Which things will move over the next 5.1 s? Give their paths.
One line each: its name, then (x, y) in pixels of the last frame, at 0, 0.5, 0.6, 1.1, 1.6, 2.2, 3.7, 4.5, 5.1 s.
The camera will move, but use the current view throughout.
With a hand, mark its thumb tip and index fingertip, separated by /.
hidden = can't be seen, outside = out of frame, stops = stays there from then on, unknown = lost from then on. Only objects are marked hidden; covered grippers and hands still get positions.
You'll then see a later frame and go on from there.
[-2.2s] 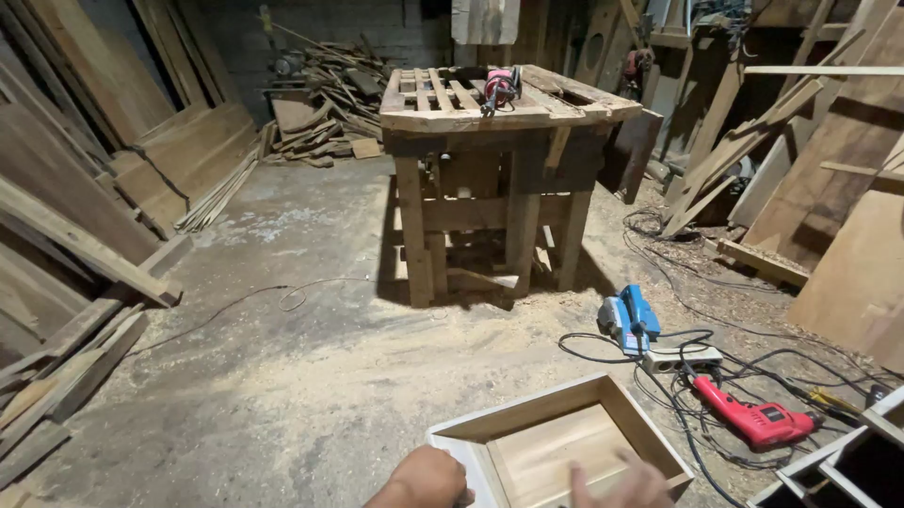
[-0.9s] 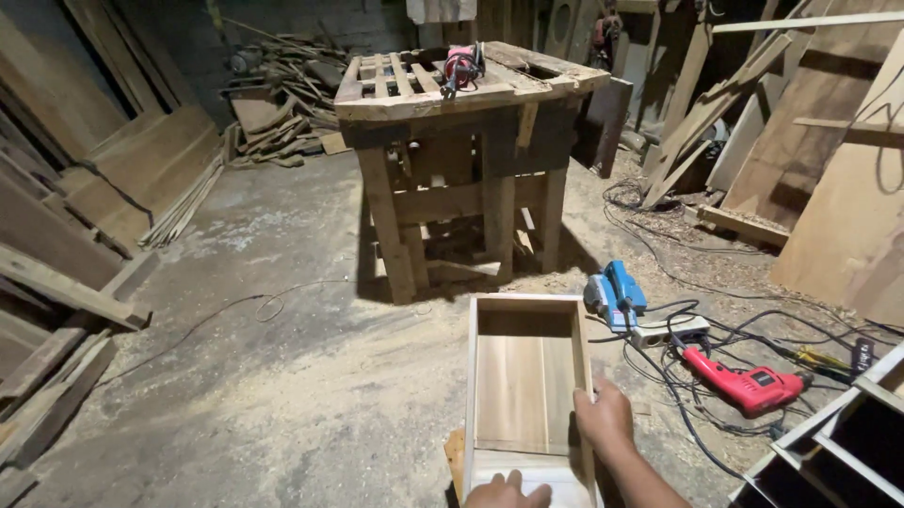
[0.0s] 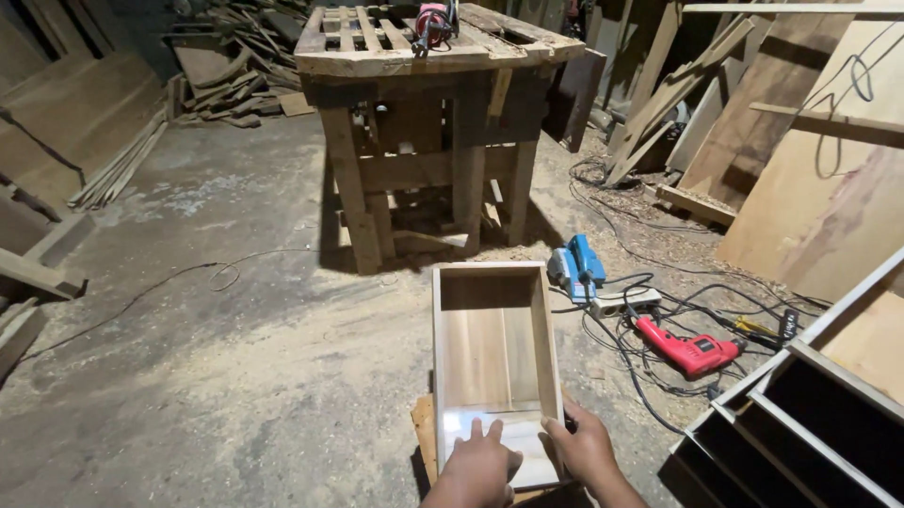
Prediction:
left hand: (499, 499)/(508, 475) (504, 497)/(524, 451) (505, 498)/(525, 451) (483, 501)/(525, 460) (474, 499)/(520, 459) (466, 505)/(521, 454) (479, 507)/(517, 445) (498, 488)/(526, 438) (500, 496)/(514, 435)
right hand: (551, 427)/(555, 401) (551, 428)/(559, 399) (551, 429)/(560, 400) (549, 432)/(556, 404) (550, 441)/(555, 406) (556, 452)/(559, 419) (556, 485)/(546, 474) stops

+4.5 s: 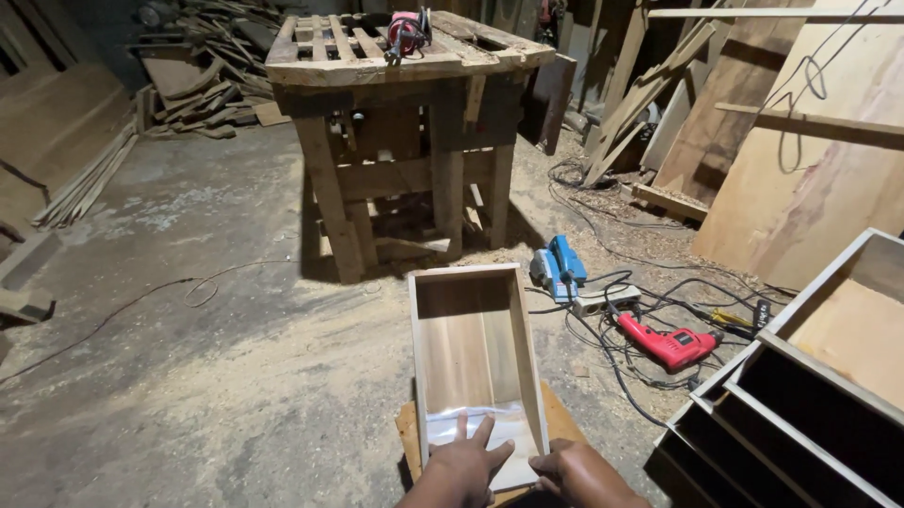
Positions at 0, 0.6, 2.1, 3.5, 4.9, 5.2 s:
left hand: (485, 494)/(512, 443) (488, 502)/(500, 440) (487, 500)/(495, 438) (482, 505)/(495, 455) (494, 487)/(499, 459) (483, 475)/(488, 451)
right hand: (542, 486)/(535, 476) (549, 484)/(538, 475) (535, 453)/(535, 477) (532, 458)/(541, 484) (503, 475)/(491, 453) (499, 475)/(490, 444)

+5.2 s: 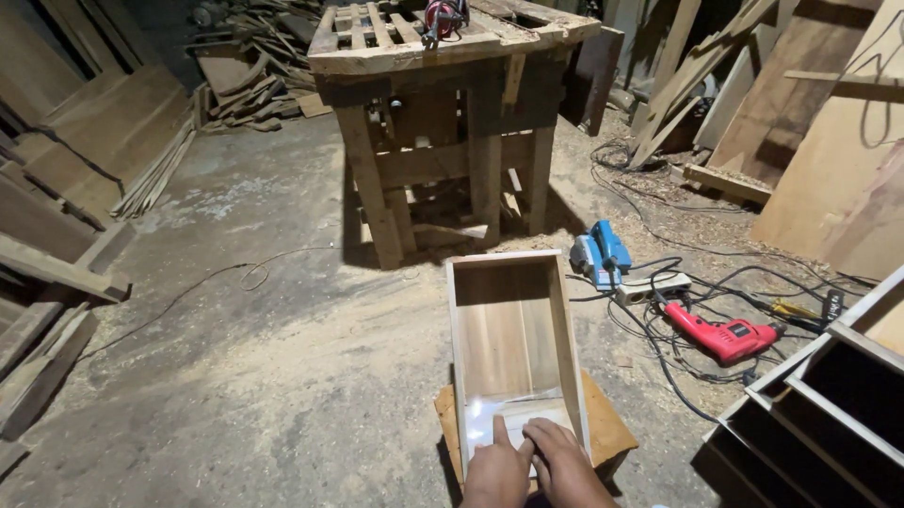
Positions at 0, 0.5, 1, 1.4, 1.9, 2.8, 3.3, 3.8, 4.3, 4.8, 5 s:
left hand: (519, 460)/(525, 436) (513, 471)/(507, 458) (514, 460)/(508, 459) (512, 481)/(517, 430) (513, 484)/(518, 435) (513, 476)/(515, 438) (511, 468)/(517, 434) (514, 474)/(519, 436) (522, 481)/(524, 442) stops
right hand: (536, 461)/(527, 430) (533, 459)/(523, 430) (532, 456)/(523, 433) (534, 458)/(524, 435) (554, 473)/(556, 468) (557, 465)/(560, 470) (548, 463)/(556, 471) (545, 459)/(551, 475) (563, 470)/(562, 474) (557, 468)/(556, 472) (562, 471)/(562, 478)

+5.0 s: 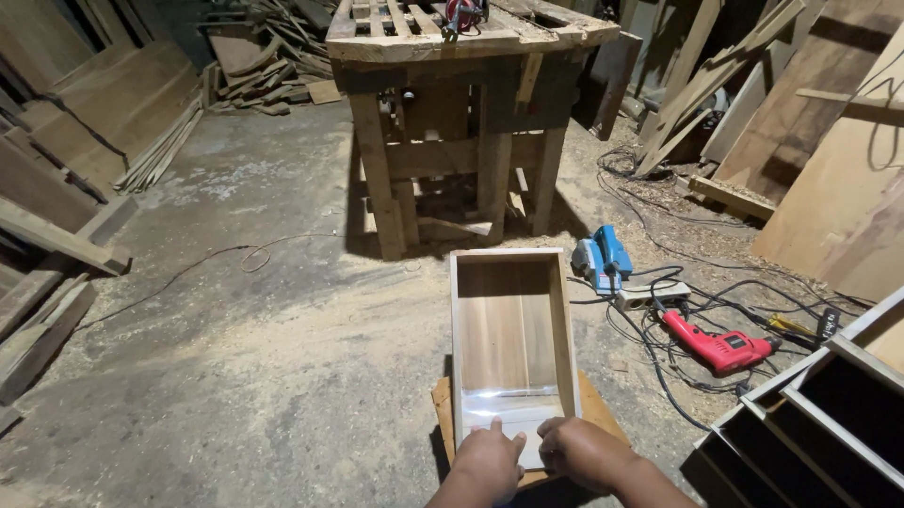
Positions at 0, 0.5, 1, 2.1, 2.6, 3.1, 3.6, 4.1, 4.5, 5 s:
small white glue bottle: hidden hidden hidden outside outside outside (550, 497) (553, 488) stops
left hand: (518, 470)/(519, 434) (518, 469)/(519, 436) (515, 465)/(506, 454) (508, 462)/(502, 450) (509, 469)/(505, 458) (509, 459)/(510, 438) stops

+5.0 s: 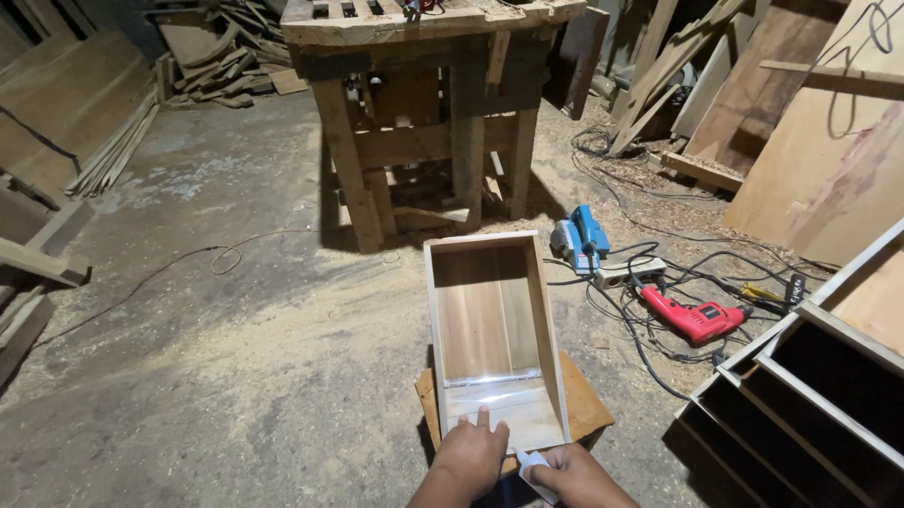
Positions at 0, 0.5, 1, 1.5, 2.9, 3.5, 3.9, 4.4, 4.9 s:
small white glue bottle: (537, 473) (536, 472) (533, 472) (533, 473) (579, 465) (573, 471) (536, 480) (535, 478) (560, 494)
right hand: (534, 474)/(530, 483) (531, 465)/(536, 486) (529, 468)/(526, 484) (530, 467)/(535, 490) (581, 458)/(580, 479) (572, 466)/(572, 487) (533, 474)/(537, 498) (531, 472)/(534, 495) (561, 494)/(548, 498)

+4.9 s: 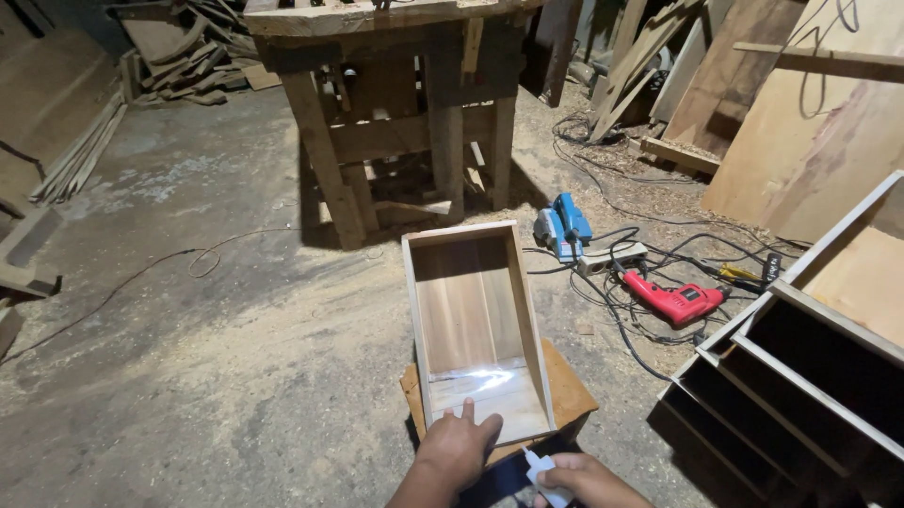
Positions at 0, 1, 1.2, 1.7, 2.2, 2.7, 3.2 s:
left hand: (486, 442)/(483, 436) (487, 439)/(492, 415) (489, 439)/(494, 411) (496, 441)/(492, 409) (493, 441)/(490, 412) (490, 430)/(487, 413) (493, 434)/(482, 411)

